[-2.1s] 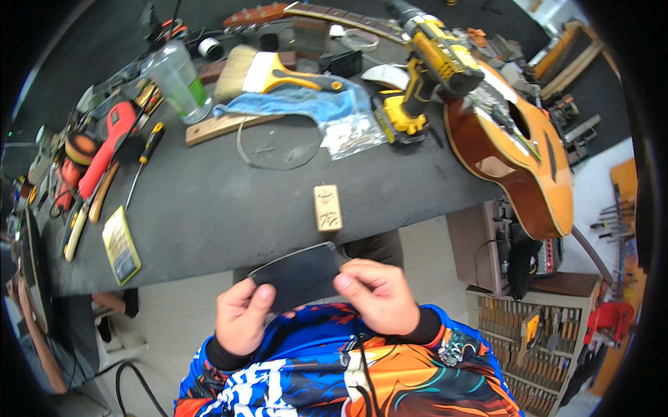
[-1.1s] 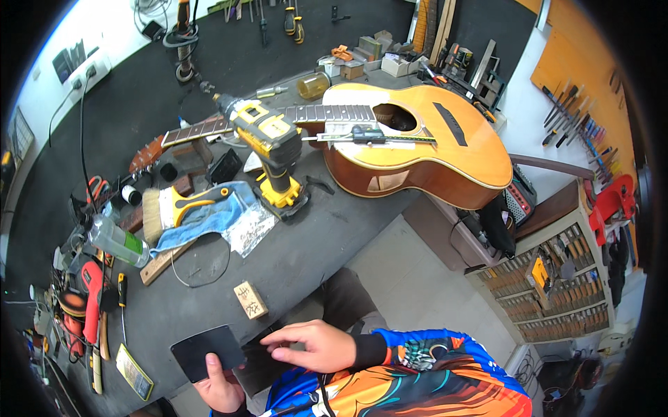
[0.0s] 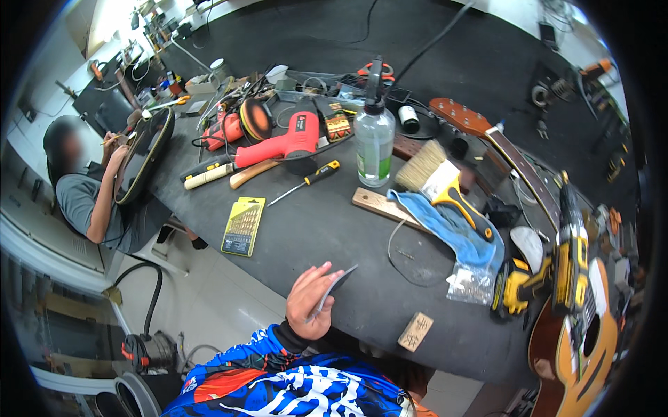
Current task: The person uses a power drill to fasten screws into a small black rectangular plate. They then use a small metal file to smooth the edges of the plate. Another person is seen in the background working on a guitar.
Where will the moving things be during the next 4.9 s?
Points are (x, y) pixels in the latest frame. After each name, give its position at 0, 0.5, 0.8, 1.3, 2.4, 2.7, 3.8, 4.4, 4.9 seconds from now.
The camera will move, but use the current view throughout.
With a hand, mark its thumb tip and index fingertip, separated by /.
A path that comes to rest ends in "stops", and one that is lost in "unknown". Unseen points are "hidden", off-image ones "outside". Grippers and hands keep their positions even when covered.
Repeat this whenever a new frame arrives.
black rectangular plate: (333, 290) (338, 273) (345, 237) (278, 283) (248, 347) (246, 372) (274, 395) (277, 411) (291, 302)
thin flat metal file blade: hidden hidden hidden hidden hidden (578, 233) (565, 226) hidden hidden
amber translucent jar: (587, 225) (587, 225) (587, 225) (587, 225) (577, 226) (586, 207) (575, 210) stops
left hand: (335, 294)/(335, 273) (325, 283)/(333, 262) (335, 239)/(334, 221) (281, 285)/(266, 278) (246, 348)/(236, 341) (245, 375)/(233, 373) (272, 405)/(256, 400) outside/(261, 414) (293, 299)/(299, 315)
right hand: (403, 379)/(411, 370) (426, 410)/(432, 405) outside/(489, 415) unknown

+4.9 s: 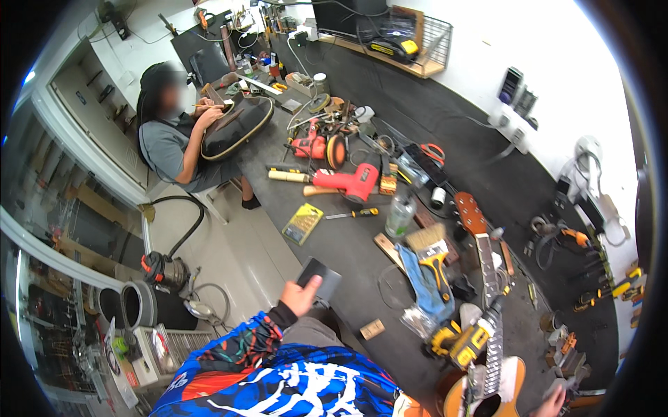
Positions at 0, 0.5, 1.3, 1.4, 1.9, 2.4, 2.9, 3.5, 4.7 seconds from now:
black rectangular plate: (318, 280) (358, 268) (347, 266) (348, 267) (347, 266) (347, 266) (348, 266) (349, 263) (350, 261)
thin flat metal file blade: hidden hidden (363, 308) (362, 298) (365, 288) (365, 288) (359, 290) (361, 286) (356, 282)
left hand: (321, 279)/(319, 290) (359, 271)/(360, 273) (349, 267)/(352, 269) (349, 268)/(352, 269) (350, 267)/(353, 271) (351, 269)/(354, 269) (352, 265)/(354, 267) (350, 259)/(352, 263) (351, 258)/(354, 262)
right hand: (560, 391)/(563, 392) (448, 385)/(460, 386) (372, 314)/(371, 307) (372, 306)/(371, 298) (377, 298)/(374, 288) (376, 296)/(376, 288) (369, 299)/(368, 291) (368, 294)/(371, 289) (370, 288)/(369, 280)

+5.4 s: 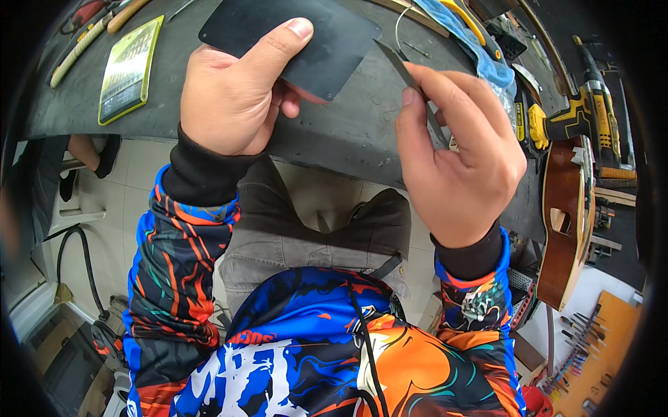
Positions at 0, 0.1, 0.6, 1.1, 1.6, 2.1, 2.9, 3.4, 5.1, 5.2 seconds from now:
black rectangular plate: (291, 41) (293, 42) (293, 41) (291, 40) (292, 35) (289, 28) (279, 29) (332, 140) (345, 323) (345, 323)
thin flat metal file blade: (407, 77) (401, 82) (361, 101) (321, 124) (377, 87) (332, 96) (293, 103) (455, 199) (406, 293) (405, 294)
left hand: (291, 28)/(300, 40) (294, 29)/(302, 40) (295, 29)/(302, 40) (296, 27)/(303, 38) (304, 22)/(313, 37) (296, 19)/(305, 30) (281, 20)/(296, 26) (354, 139)/(320, 82) (352, 300)/(351, 274) (353, 300)/(351, 273)
right hand: (418, 99)/(412, 73) (413, 98)/(406, 73) (398, 144)/(380, 121) (358, 148)/(345, 129) (382, 119)/(385, 95) (348, 125)/(346, 102) (328, 128)/(320, 110) (442, 217)/(444, 198) (412, 298)/(417, 296) (411, 300)/(418, 298)

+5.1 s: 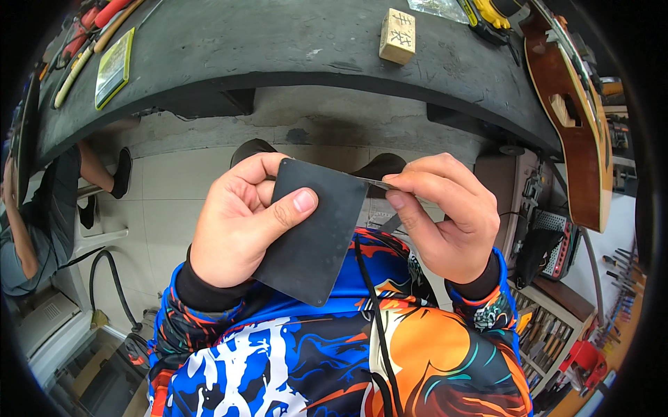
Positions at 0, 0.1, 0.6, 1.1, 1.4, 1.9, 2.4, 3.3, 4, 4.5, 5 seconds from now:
black rectangular plate: (310, 229) (311, 230) (309, 229) (309, 233) (309, 235) (310, 241) (311, 243) (309, 232) (305, 211) (302, 207) (294, 206)
thin flat metal file blade: (380, 185) (379, 185) (384, 183) (374, 183) (375, 199) (376, 197) (386, 223) (365, 198) (365, 226) (348, 214) (365, 182)
left hand: (306, 192)/(307, 171) (308, 192)/(309, 170) (305, 189)/(303, 169) (304, 194)/(303, 173) (305, 197)/(306, 175) (305, 207)/(306, 181) (305, 206)/(306, 182) (307, 195)/(300, 172) (306, 177)/(293, 152) (300, 169)/(294, 152) (284, 159)/(286, 144)
right hand: (395, 195)/(391, 180) (394, 198)/(393, 183) (402, 197)/(402, 181) (387, 193)/(388, 177) (387, 205)/(389, 191) (385, 203)/(386, 190) (382, 223)/(386, 212) (391, 215)/(387, 198) (386, 242)/(380, 228) (382, 234)/(370, 215) (384, 198)/(381, 185)

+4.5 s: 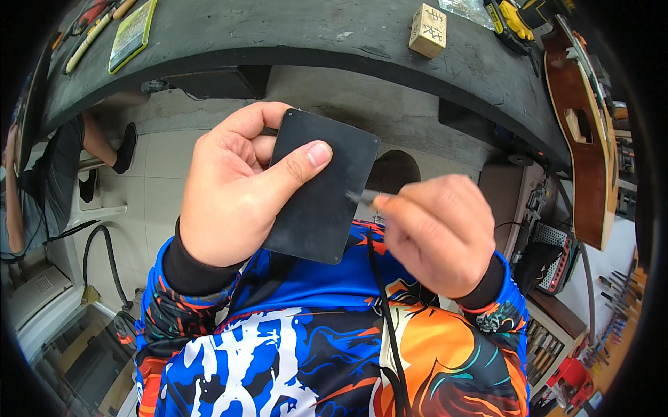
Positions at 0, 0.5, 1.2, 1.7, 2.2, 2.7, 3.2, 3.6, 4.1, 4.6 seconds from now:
black rectangular plate: (320, 186) (312, 184) (301, 174) (313, 183) (312, 178) (312, 178) (305, 177) stops
thin flat metal file blade: (365, 198) (388, 166) (324, 248) (386, 134) (344, 254) (374, 141) (376, 133) (377, 127) (344, 249) (365, 138)
left hand: (324, 145)/(318, 129) (309, 132)/(310, 120) (295, 126)/(305, 120) (312, 137)/(304, 116) (312, 131)/(304, 115) (312, 135)/(304, 114) (304, 131)/(297, 114) stops
right hand: (397, 223)/(391, 200) (404, 185)/(406, 170) (354, 256)/(353, 241) (418, 155)/(411, 137) (380, 273)/(373, 249) (410, 158)/(400, 144) (400, 181)/(391, 171) (417, 141)/(402, 124) (389, 236)/(375, 229) (409, 155)/(392, 140)

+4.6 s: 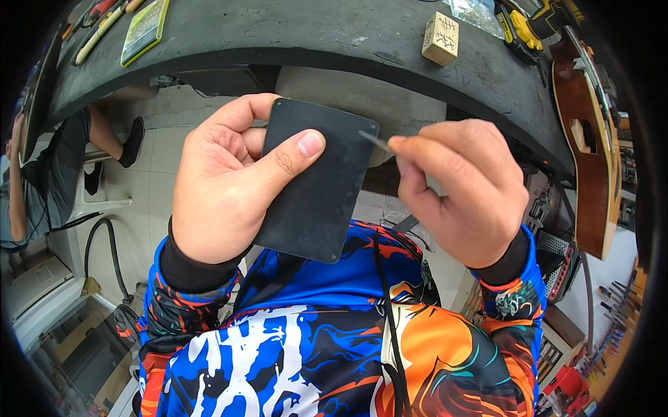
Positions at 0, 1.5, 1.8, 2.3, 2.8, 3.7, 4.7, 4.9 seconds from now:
black rectangular plate: (316, 179) (311, 150) (314, 154) (311, 154) (305, 149) (299, 138) (339, 239) (335, 239)
thin flat metal file blade: (378, 142) (395, 198) (417, 174) (393, 161) (331, 229) (339, 231) (377, 200) (398, 213)
left hand: (318, 137)/(310, 111) (300, 119)/(278, 104) (323, 153)/(300, 106) (316, 152)/(302, 114) (308, 144)/(296, 112) (304, 136)/(289, 100) (354, 221)/(359, 205) (348, 212)/(341, 205)
right hand: (419, 159)/(405, 145) (399, 209)/(403, 196) (419, 186)/(428, 175) (409, 175)/(412, 164) (358, 241)/(352, 226) (367, 239)/(360, 224) (396, 204)/(389, 196) (415, 213)/(412, 199)

